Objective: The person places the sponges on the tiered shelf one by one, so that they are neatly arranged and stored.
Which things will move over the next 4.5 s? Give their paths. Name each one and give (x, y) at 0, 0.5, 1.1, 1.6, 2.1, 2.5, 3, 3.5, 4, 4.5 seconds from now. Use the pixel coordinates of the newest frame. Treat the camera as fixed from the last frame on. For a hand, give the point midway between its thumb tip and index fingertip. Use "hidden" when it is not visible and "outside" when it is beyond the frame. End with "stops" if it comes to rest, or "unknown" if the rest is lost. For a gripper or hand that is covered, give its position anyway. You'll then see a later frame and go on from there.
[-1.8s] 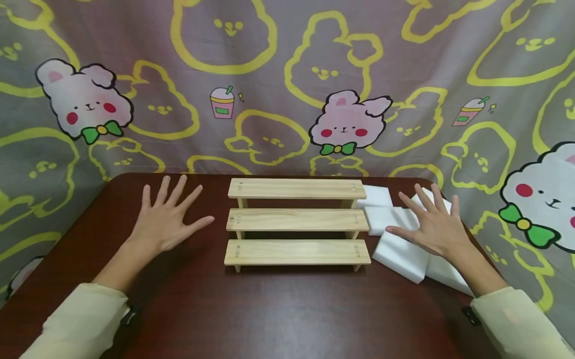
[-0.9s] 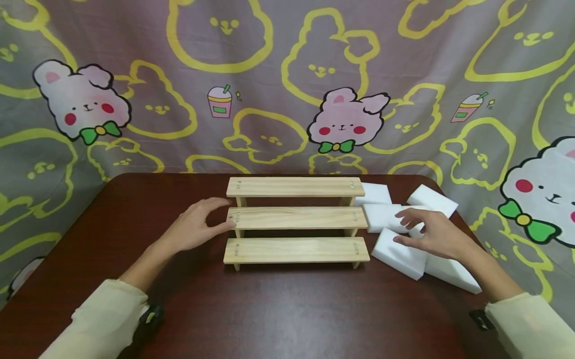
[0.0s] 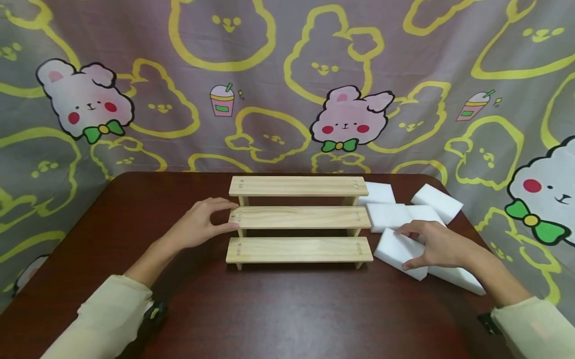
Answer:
white rectangular sponge: (402, 253) (402, 251) (403, 234) (404, 216) (397, 203) (382, 197) (370, 195) (351, 192) (333, 189) (319, 186)
right hand: (397, 254) (400, 250) (403, 234) (403, 215) (396, 202) (383, 197) (371, 195) (350, 193) (332, 191) (318, 187)

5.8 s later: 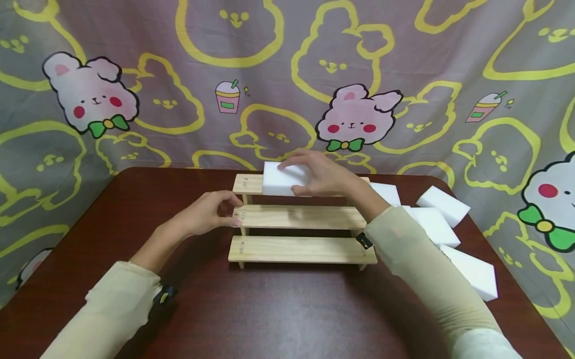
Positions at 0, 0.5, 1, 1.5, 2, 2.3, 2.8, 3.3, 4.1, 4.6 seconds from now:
white rectangular sponge: (287, 178) (274, 176) stops
white rectangular sponge: (406, 210) (406, 210) (406, 210) (406, 210) (406, 210) (406, 210) (406, 210) (406, 210) (406, 210) (397, 224)
right hand: (285, 181) (272, 176) (270, 176) (270, 177) (270, 176) (281, 173) (320, 178) (365, 186) (398, 213) (399, 217)

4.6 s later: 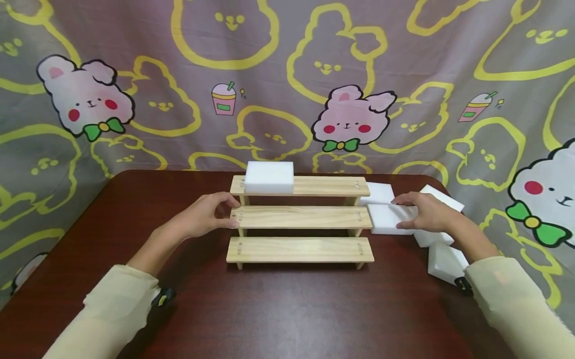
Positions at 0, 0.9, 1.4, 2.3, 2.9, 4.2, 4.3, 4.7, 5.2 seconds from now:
white rectangular sponge: (391, 218) (390, 217) (395, 203) (393, 190) (395, 179) (379, 168) (374, 169) (358, 171) (345, 174)
right hand: (395, 216) (396, 219) (402, 206) (402, 194) (404, 182) (388, 174) (384, 174) (368, 177) (354, 179)

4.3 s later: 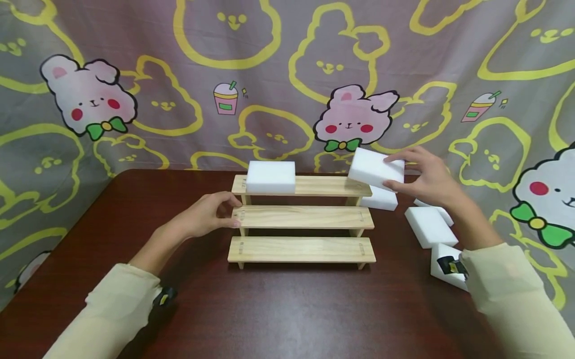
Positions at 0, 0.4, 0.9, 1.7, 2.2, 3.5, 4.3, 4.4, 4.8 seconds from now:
white rectangular sponge: (376, 170) (360, 172) (347, 174) (338, 175) (329, 177) stops
right hand: (386, 174) (370, 177) (355, 179) (346, 178) (337, 180) (343, 177) (388, 189) (394, 192) (405, 203)

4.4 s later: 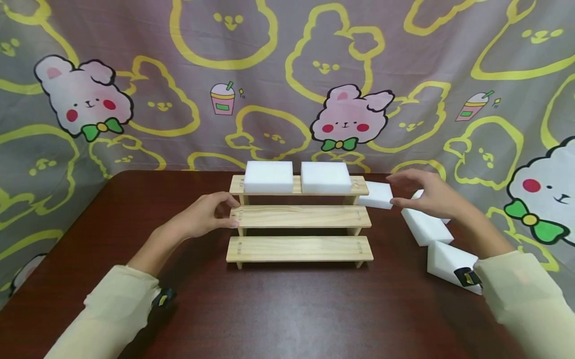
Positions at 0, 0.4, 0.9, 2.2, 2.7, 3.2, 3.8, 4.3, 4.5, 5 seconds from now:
white rectangular sponge: (427, 226) (427, 226) (427, 226) (413, 227) (409, 226) (414, 213) (413, 210) (407, 214) (401, 211) (384, 208)
right hand: (390, 191) (401, 202) (416, 210) (412, 217) (410, 223) (416, 212) (410, 210) (403, 215) (401, 216) (392, 219)

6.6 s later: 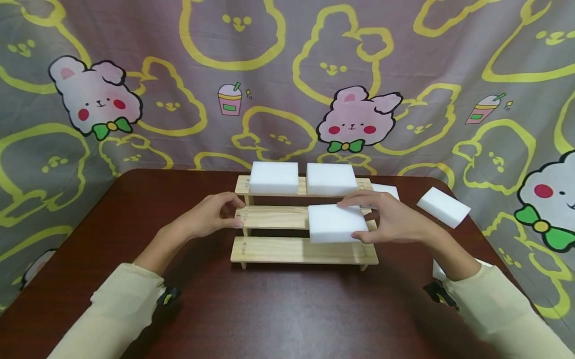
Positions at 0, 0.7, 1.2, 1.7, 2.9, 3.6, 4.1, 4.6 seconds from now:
white rectangular sponge: (339, 223) (306, 221) (285, 218) (275, 217) (273, 214) stops
right hand: (344, 223) (322, 224) (301, 225) (290, 224) (289, 219) (287, 216) (311, 217) (385, 234)

